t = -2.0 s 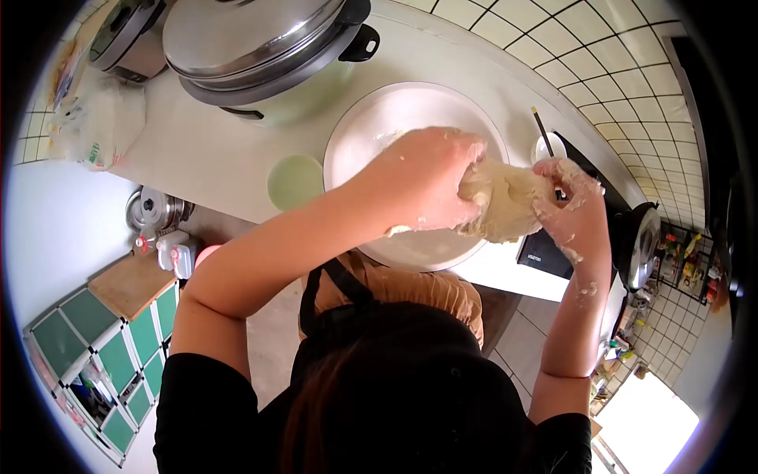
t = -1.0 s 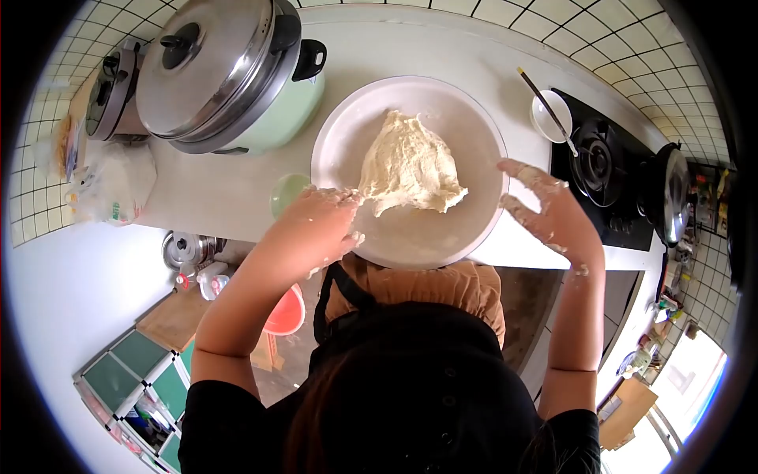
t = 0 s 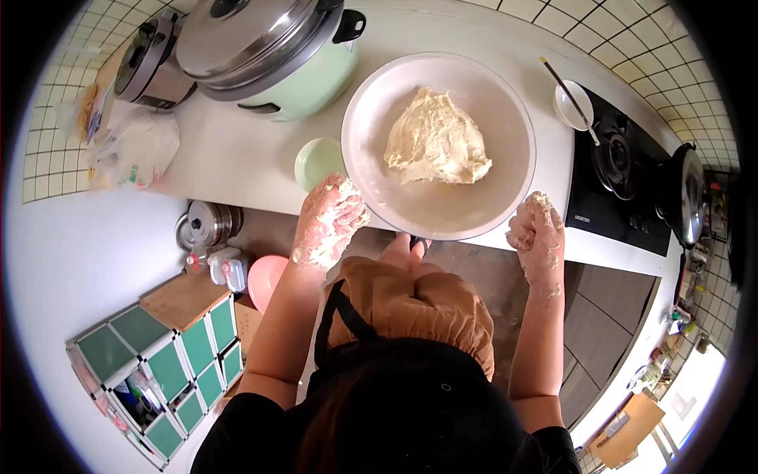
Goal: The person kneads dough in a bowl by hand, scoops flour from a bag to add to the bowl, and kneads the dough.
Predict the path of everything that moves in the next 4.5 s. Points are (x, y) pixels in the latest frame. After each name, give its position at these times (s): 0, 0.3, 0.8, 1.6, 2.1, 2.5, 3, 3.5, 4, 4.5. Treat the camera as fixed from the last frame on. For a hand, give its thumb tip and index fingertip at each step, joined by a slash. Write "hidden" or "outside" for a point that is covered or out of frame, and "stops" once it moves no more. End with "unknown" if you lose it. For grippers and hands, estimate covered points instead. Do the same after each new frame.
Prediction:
left hand: (338, 185)/(334, 198) (294, 241)/(302, 247) (158, 240)/(170, 250) (113, 232)/(114, 224) (110, 226)/(113, 219) (109, 222)/(111, 218) (140, 196)/(141, 197) (275, 202)/(277, 216) (241, 195)/(249, 204) (285, 149)/(293, 164)
right hand: (536, 196)/(535, 215) (521, 205)/(497, 190) (199, 159)/(207, 172) (144, 164)/(147, 161) (133, 154)/(138, 156) (121, 157)/(123, 161) (106, 164)/(106, 170) (341, 135)/(339, 134) (442, 88)/(456, 91) (430, 83)/(444, 79)

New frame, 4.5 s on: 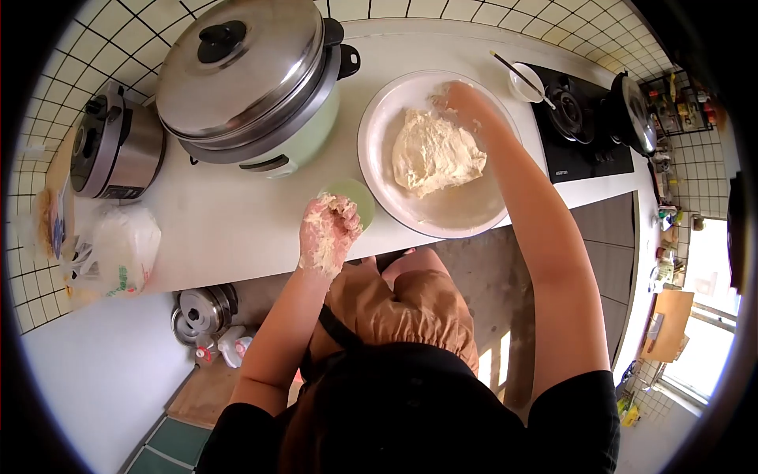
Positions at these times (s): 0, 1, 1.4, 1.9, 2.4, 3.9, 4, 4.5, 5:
left hand: (325, 197)/(338, 210) (362, 189)/(371, 204) (355, 190)/(364, 206) (372, 182)/(379, 198) (360, 182)/(372, 195) (426, 135)/(417, 111) (424, 132)/(416, 110) (417, 114)/(414, 123) (402, 125)/(397, 132)
right hand: (429, 101)/(435, 95) (441, 114)/(443, 108) (487, 73)/(492, 74) (481, 120)/(479, 117) (493, 79)/(494, 78) (438, 137)/(447, 113) (437, 135)/(445, 113) (451, 117)/(447, 111) (428, 156)/(429, 128)

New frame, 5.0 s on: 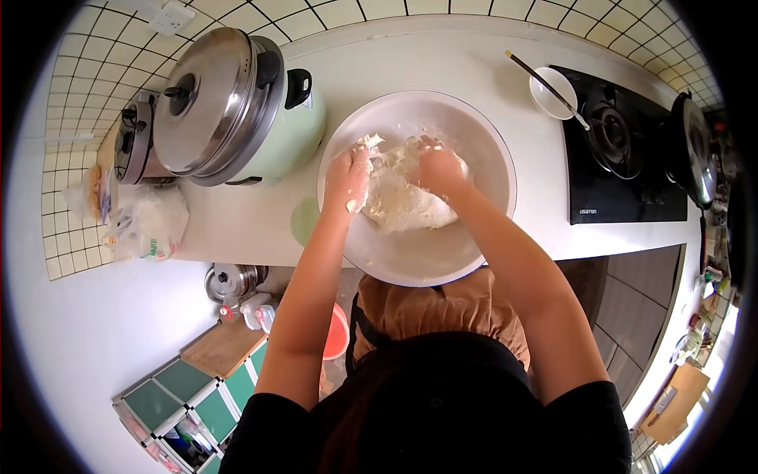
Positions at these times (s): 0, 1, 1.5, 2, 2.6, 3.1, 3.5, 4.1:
lump of dough: (409, 187) (419, 210) (421, 209) (421, 197) (419, 192) (418, 191) (431, 193) (443, 189)
left hand: (365, 149)/(368, 153) (412, 213)/(406, 186) (411, 244)/(405, 240) (411, 209)/(406, 207) (410, 208)/(403, 205) (337, 222)/(336, 211) (367, 174)/(371, 164) (427, 203)/(419, 180)
right hand: (407, 178)/(415, 146) (430, 231)/(445, 224) (429, 241)/(431, 238) (424, 195)/(428, 192) (427, 200)/(437, 196) (369, 199)/(369, 168) (408, 216)/(401, 207) (434, 182)/(439, 156)

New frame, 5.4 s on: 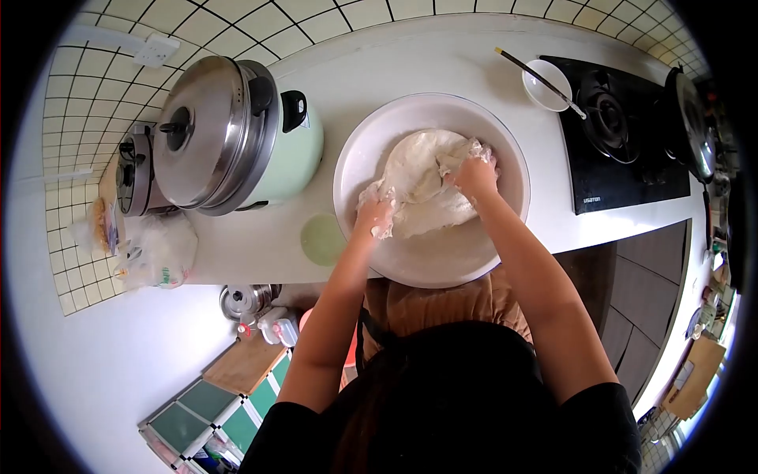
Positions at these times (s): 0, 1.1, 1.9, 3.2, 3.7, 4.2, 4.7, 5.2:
lump of dough: (429, 181) (412, 206) (421, 225) (417, 193) (401, 190) (419, 196) (428, 202) (425, 211)
left hand: (391, 194)/(379, 181) (387, 173)/(381, 170) (422, 223)/(419, 201) (421, 164)/(416, 150) (360, 136)/(373, 135) (350, 150)/(358, 141) (401, 198)/(390, 202) (403, 193)/(400, 205)
right hand: (447, 173)/(468, 164) (426, 217)/(427, 199) (457, 199)/(463, 188) (432, 165)/(434, 151) (424, 169)/(429, 142) (387, 211)/(383, 183) (430, 227)/(431, 204) (429, 185)/(451, 174)

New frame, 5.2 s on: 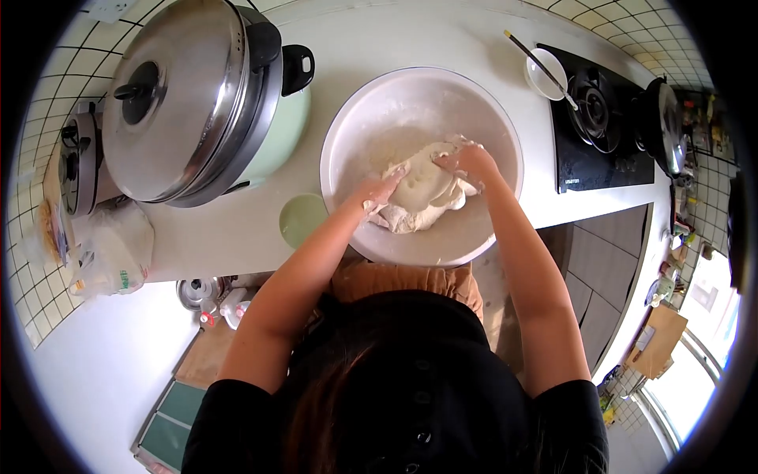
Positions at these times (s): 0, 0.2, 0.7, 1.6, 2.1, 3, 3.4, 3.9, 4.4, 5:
lump of dough: (423, 187) (420, 197) (425, 199) (446, 204) (461, 189) (475, 154) (455, 149) (456, 158) (460, 179) (441, 158)
left hand: (401, 168)/(390, 179) (407, 177)/(408, 184) (411, 191)/(403, 190) (432, 199)/(428, 188) (455, 180)/(449, 173) (471, 167)/(463, 141) (428, 176)/(427, 157) (445, 204)/(427, 113) (453, 182)/(460, 154) (441, 187)/(440, 162)
right hand: (433, 161)/(449, 150) (445, 188)/(454, 166) (451, 214)/(458, 184) (474, 220)/(479, 190) (493, 196)/(498, 165) (437, 190)/(452, 144) (454, 140)/(461, 120) (464, 161)/(458, 129) (493, 224)/(473, 135) (434, 130)/(432, 115)

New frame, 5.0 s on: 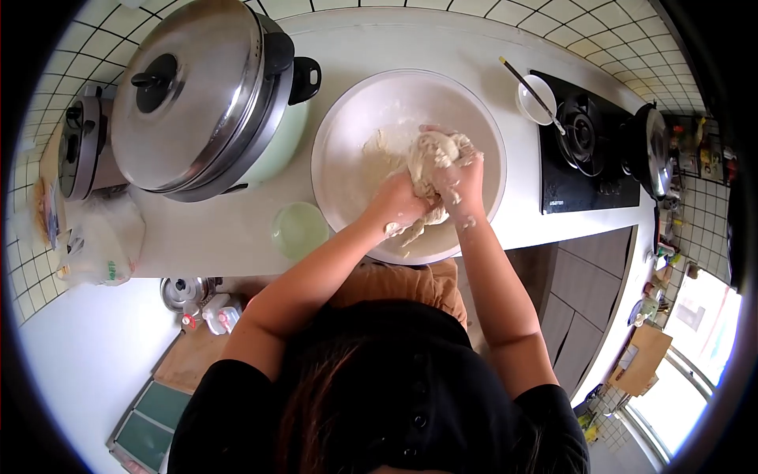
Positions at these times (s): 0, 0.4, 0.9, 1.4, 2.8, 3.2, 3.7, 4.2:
lump of dough: (432, 174) (442, 177) (427, 153) (434, 165) (476, 141) (406, 180) (407, 182) (397, 151)
left hand: (430, 202)/(431, 178) (425, 213)/(425, 157) (431, 202)/(420, 157) (414, 175)/(412, 144) (445, 154)/(451, 49) (401, 253)/(406, 196) (392, 156)/(383, 131) (392, 144)/(383, 116)
right hand: (428, 147)/(427, 133) (479, 116)/(467, 121) (430, 134)/(429, 129) (504, 162)/(489, 154) (444, 162)/(422, 172) (457, 161)/(433, 167) (425, 171)/(437, 148) (400, 151)/(415, 123)

